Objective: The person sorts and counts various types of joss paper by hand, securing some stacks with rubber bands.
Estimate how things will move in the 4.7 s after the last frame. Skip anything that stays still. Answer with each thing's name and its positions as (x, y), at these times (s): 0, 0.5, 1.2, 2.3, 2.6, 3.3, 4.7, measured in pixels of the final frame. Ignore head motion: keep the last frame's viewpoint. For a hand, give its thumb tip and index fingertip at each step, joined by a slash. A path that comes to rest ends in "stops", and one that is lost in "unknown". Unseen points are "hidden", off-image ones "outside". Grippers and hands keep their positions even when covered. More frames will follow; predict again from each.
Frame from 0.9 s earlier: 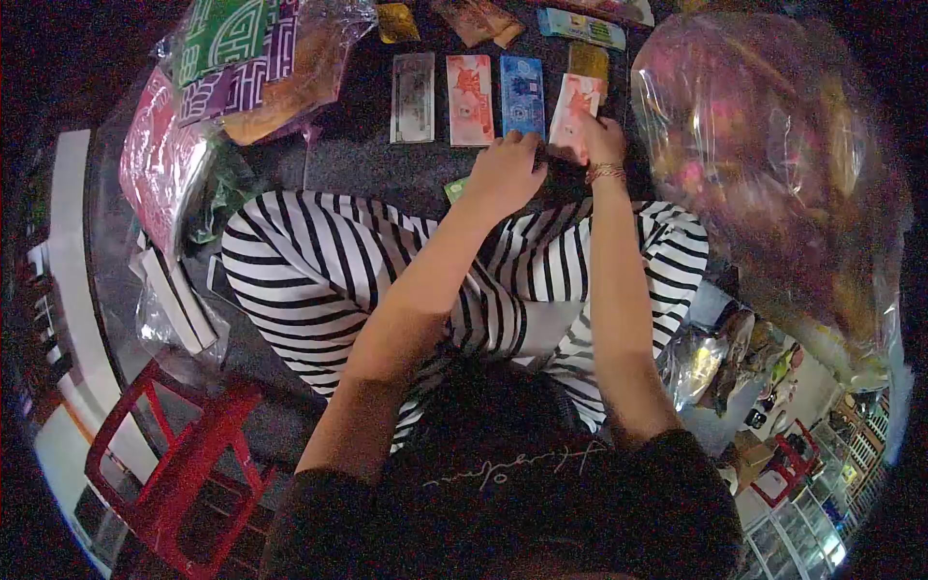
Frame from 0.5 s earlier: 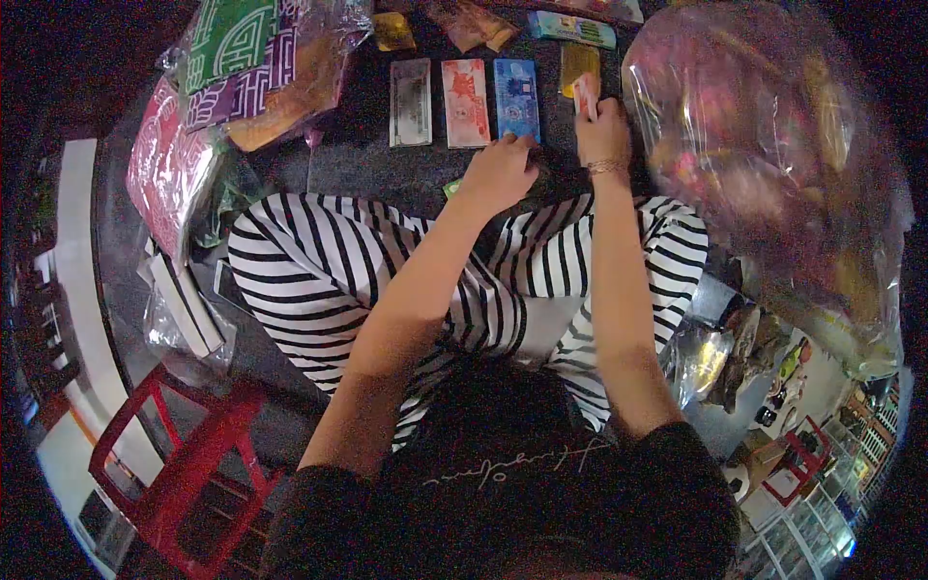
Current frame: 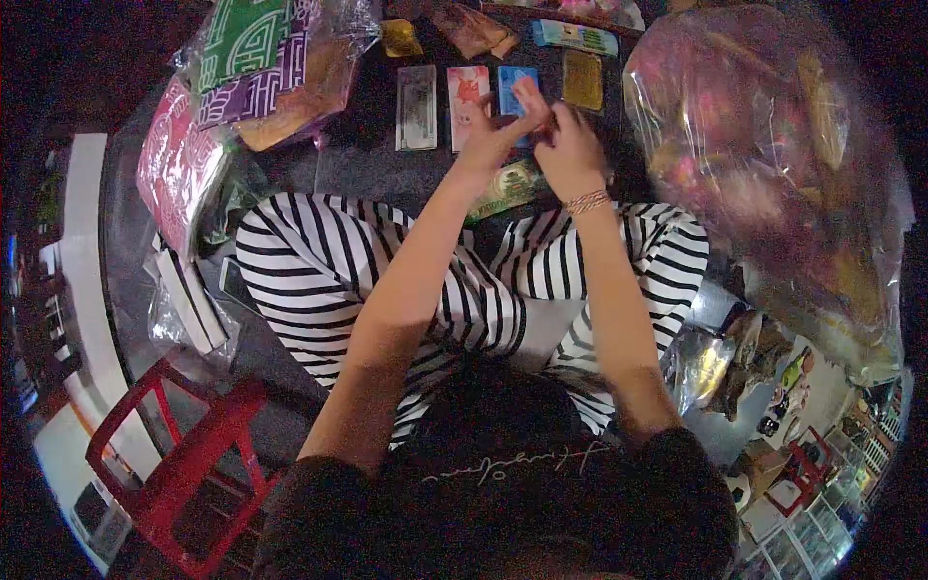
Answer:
stack of red and white joss paper notes: (531, 104) (507, 108) (490, 105) (463, 99) (458, 102) (456, 101) (679, 211)
left hand: (541, 120)/(502, 101) (522, 108)/(501, 88) (453, 88)/(458, 91) (507, 109)/(500, 107) (502, 108)/(492, 109) (503, 108)/(499, 103) (630, 231)/(656, 213)
right hand: (543, 136)/(553, 118) (530, 146)/(541, 129) (539, 132)/(547, 120) (533, 131)/(550, 114) (526, 135)/(540, 122) (526, 137)/(540, 120) (682, 213)/(707, 194)

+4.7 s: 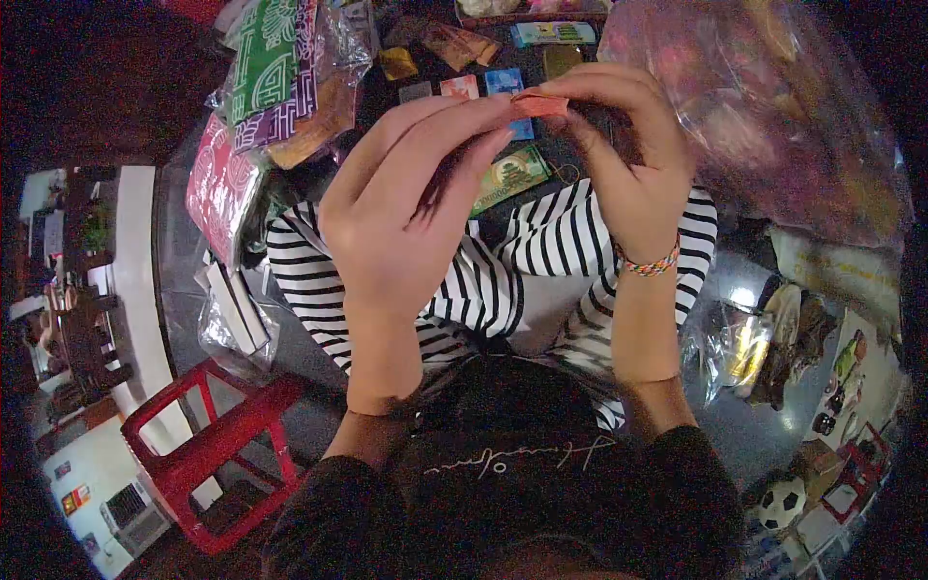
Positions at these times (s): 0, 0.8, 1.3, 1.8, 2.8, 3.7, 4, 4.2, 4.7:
stack of red and white joss paper notes: (536, 104) (619, 149) (625, 155) (631, 159) (622, 152) stops
left hand: (486, 132)/(485, 103) (548, 182)/(551, 157) (550, 190)/(575, 156) (563, 198)/(580, 175) (550, 197)/(559, 171) (544, 201)/(556, 174) (554, 194)/(560, 162) (555, 190)/(566, 161) (552, 190)/(557, 165)
right hand: (564, 114)/(567, 83) (628, 159)/(655, 127) (623, 175)/(690, 146) (629, 182)/(689, 150) (620, 171)/(680, 137) (616, 167)/(682, 142) (616, 168)/(678, 145) (617, 167)/(676, 147) (624, 162)/(674, 147)

